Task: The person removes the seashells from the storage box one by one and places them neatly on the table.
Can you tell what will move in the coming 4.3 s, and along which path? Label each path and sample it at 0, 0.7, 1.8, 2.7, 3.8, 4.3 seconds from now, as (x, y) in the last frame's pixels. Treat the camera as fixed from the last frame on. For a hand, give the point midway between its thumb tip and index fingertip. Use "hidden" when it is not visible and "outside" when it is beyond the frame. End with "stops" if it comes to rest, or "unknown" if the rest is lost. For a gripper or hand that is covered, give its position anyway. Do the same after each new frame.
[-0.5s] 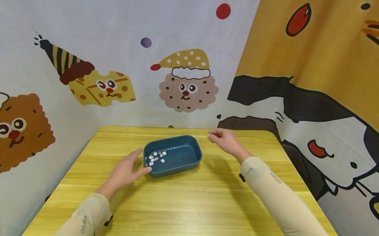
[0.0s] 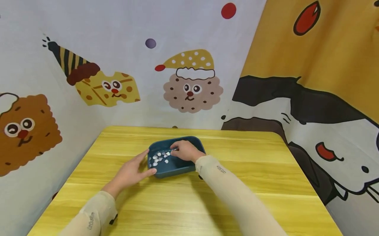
right hand: (171, 151) (167, 154) (169, 157) (170, 159) (168, 156) (169, 152)

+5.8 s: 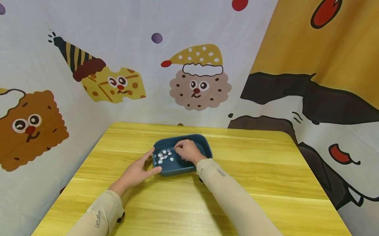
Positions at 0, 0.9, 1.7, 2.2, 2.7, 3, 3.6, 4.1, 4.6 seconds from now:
small white seashell: (175, 150) (177, 153) (178, 147) (221, 144) (227, 160) (227, 162) (227, 162) (219, 160) (217, 160)
right hand: (175, 150) (178, 152) (179, 147) (222, 144) (229, 160) (229, 162) (227, 163) (219, 162) (217, 162)

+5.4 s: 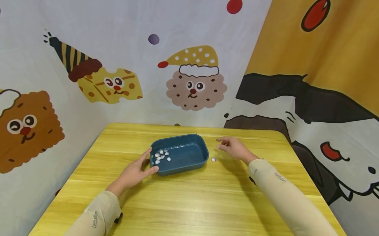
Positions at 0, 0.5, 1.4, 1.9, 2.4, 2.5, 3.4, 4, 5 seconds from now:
small white seashell: (169, 159) (169, 159) (169, 158) (170, 158) (170, 158) (170, 158) (171, 157) (178, 145) (210, 147)
right hand: (217, 144) (173, 147) (169, 159) (169, 158) (170, 156) (170, 155) (171, 158) (179, 146) (212, 147)

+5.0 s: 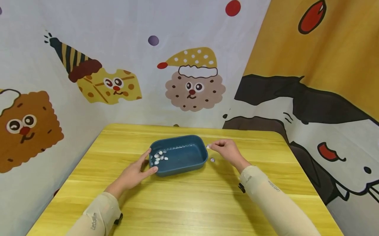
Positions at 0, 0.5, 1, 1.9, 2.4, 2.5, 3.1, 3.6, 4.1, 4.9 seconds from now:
small white seashell: (208, 147) (212, 151) (213, 158) (217, 161) stops
right hand: (210, 147) (214, 152) (216, 158) (221, 163) (221, 162) (221, 162) (220, 159) (219, 159) (217, 160) (170, 148)

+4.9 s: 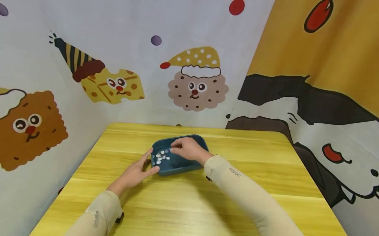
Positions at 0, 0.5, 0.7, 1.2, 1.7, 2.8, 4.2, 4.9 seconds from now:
small white seashell: (163, 157) hidden hidden hidden hidden hidden (204, 146) (225, 163)
right hand: (173, 148) (163, 159) (164, 158) (161, 159) (163, 161) (163, 159) (206, 147) (228, 164)

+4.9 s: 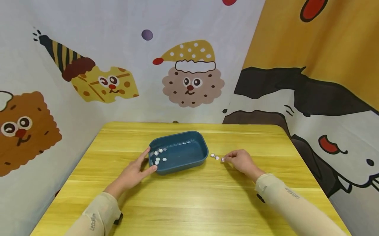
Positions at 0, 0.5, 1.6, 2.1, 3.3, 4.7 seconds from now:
right hand: (225, 160) (225, 157) (227, 155) (200, 138) (158, 170) (164, 164)

